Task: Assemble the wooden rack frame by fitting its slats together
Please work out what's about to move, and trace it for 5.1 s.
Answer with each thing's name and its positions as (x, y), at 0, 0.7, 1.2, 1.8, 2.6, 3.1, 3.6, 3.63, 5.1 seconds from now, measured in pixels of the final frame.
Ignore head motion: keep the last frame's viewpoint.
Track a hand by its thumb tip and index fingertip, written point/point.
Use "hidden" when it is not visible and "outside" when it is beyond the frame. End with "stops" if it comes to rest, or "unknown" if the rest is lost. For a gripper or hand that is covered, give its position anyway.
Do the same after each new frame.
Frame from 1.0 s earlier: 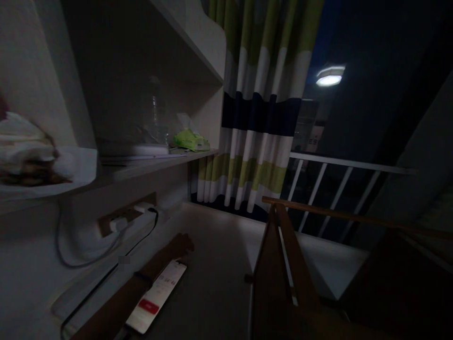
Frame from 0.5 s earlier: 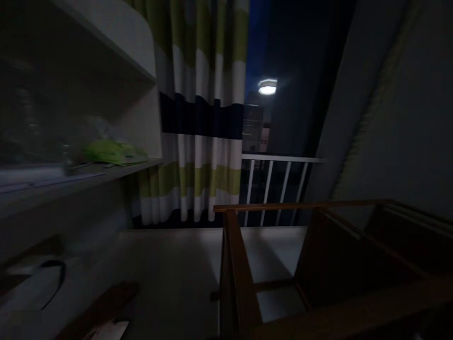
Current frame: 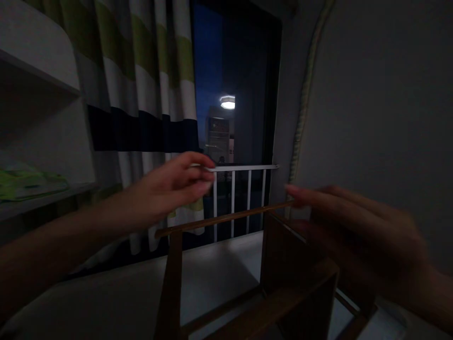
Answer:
wooden rack frame: (273, 279) (273, 279) (292, 227) (287, 234) (286, 237) stops
left hand: (194, 195)/(199, 177) (282, 186)/(277, 177) (274, 214)/(269, 211) (265, 221)/(263, 218) (267, 217)/(264, 220) stops

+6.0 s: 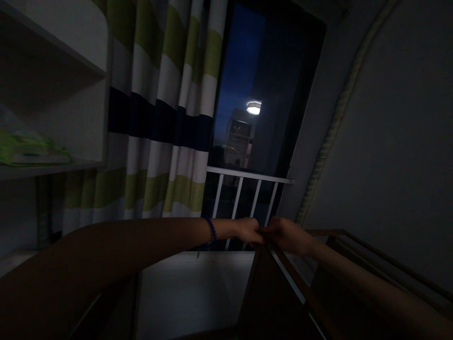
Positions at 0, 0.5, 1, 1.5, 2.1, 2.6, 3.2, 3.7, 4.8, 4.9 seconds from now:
wooden rack frame: (283, 286) (282, 287) (290, 293) (287, 292) (288, 289) (288, 289) (292, 290) (291, 299) stops
right hand: (269, 235)/(259, 237) (270, 232)/(264, 222) (271, 217)/(267, 216) (261, 214)/(265, 219) unknown

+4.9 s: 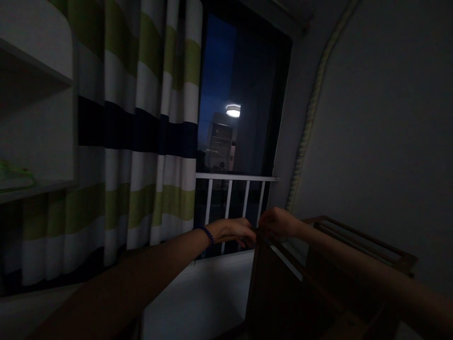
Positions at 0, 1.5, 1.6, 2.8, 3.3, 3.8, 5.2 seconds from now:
wooden rack frame: (294, 283) (298, 269) (300, 272) (297, 277) (296, 281) (286, 278) (289, 278)
right hand: (264, 225)/(261, 230) (265, 219)/(271, 222) (266, 220)/(271, 223) unknown

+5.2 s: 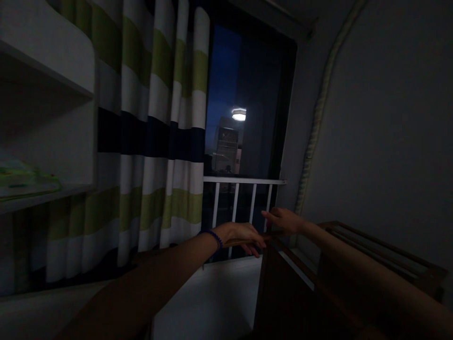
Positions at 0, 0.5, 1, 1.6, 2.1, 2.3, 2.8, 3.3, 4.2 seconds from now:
wooden rack frame: (301, 286) (302, 286) (299, 290) (299, 286) (299, 281) (300, 277) (300, 266) (307, 269) (311, 286)
small metal hex key: hidden hidden hidden hidden hidden hidden hidden (260, 223) (270, 227)
right hand: (262, 212)/(270, 227) (261, 210)/(261, 225) (260, 211)/(262, 228) (267, 215)/(265, 228) (257, 215)/(260, 230) (255, 216)/(260, 227) (263, 229)/(257, 229) (270, 231)/(260, 224) (269, 231)/(274, 227)

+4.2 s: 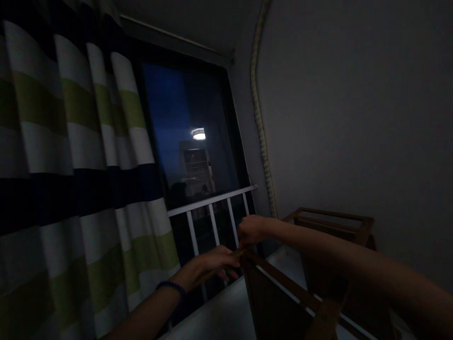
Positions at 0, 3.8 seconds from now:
wooden rack frame: (297, 283) outside

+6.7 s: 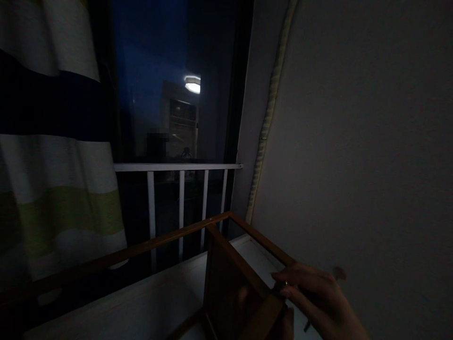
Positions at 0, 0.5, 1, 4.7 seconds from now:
wooden rack frame: hidden (218, 282) (219, 285) (127, 331)
small metal hex key: (308, 325) (305, 316) (309, 325) hidden
right hand: (285, 291)/(275, 279) (276, 286)/(278, 286) (284, 299)/(284, 304) outside/(291, 311)

